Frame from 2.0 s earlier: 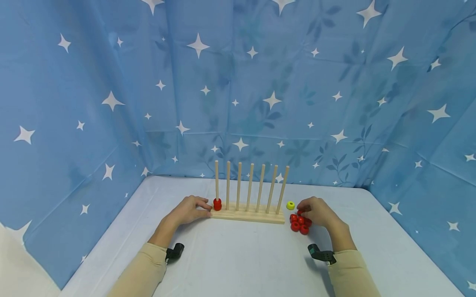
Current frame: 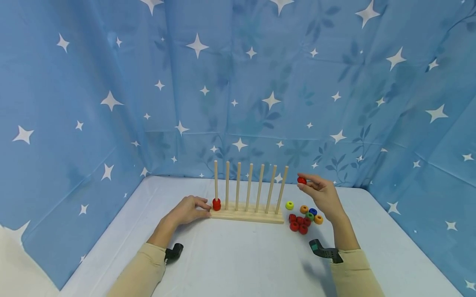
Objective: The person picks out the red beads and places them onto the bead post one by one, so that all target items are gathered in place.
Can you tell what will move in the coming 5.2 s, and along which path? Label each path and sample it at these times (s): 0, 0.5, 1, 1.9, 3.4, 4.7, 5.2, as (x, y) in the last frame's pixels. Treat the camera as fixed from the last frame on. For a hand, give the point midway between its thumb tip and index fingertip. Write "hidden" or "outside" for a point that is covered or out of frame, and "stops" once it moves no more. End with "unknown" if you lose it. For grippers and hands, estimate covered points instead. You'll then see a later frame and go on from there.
red wooden bead: (301, 181) (299, 176) (290, 176) (274, 179) (243, 182) (225, 166) (222, 161)
right hand: (302, 181) (300, 176) (292, 176) (275, 179) (244, 183) (225, 167) (224, 162)

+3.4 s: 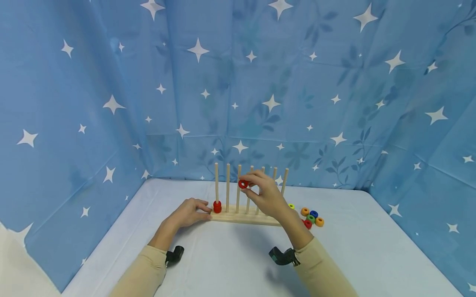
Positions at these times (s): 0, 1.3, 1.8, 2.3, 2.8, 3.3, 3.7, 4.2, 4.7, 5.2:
red wooden bead: (243, 184) (225, 169) (223, 163) (221, 163) (221, 161) (219, 161) stops
right hand: (244, 185) (226, 169) (224, 164) (222, 163) (222, 162) (220, 162) stops

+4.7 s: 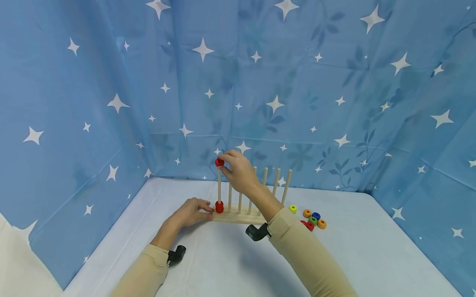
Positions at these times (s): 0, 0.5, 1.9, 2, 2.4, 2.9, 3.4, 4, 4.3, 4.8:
red wooden bead: (219, 163) (219, 164) (219, 199) stops
right hand: (221, 163) (221, 164) (235, 165) (237, 167) (247, 176) (254, 180) (264, 178) (283, 173) (293, 173) (303, 173)

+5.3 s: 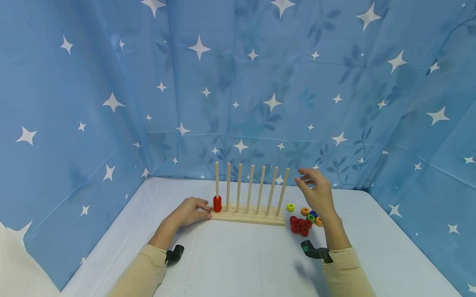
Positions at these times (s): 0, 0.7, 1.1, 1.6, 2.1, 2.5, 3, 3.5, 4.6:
red wooden bead: (294, 219) (294, 219) (294, 219) (294, 219) (294, 219) (294, 219) (292, 218) (292, 212) (295, 191)
right hand: (301, 175) (298, 187) (296, 193) (295, 200) (295, 212) (295, 217) (293, 219) (293, 215) (296, 192)

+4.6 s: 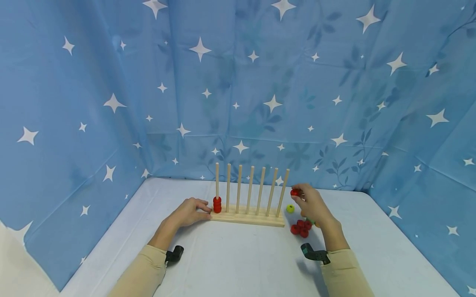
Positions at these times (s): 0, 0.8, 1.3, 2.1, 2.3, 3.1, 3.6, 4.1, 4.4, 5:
red wooden bead: (295, 192) (304, 174) (303, 169) (276, 173) (271, 173) (244, 170) (238, 168) (231, 166) (228, 165) (224, 164)
right hand: (296, 193) (307, 174) (305, 169) (278, 174) (273, 174) (246, 170) (239, 168) (232, 167) (229, 166) (225, 165)

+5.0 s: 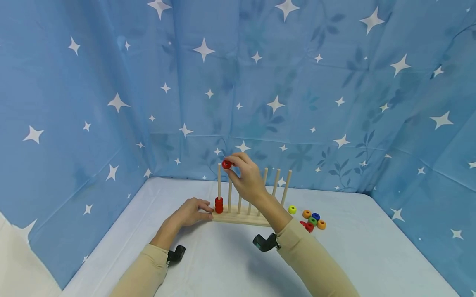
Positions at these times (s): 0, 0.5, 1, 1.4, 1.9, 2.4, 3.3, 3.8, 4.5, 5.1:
red wooden bead: (227, 164) (222, 163) (220, 163) (219, 163) (220, 163) (220, 164) (219, 196) stops
right hand: (228, 165) (224, 163) (221, 164) (220, 164) (220, 164) (220, 164) (227, 162) (237, 169) (249, 176) (253, 181)

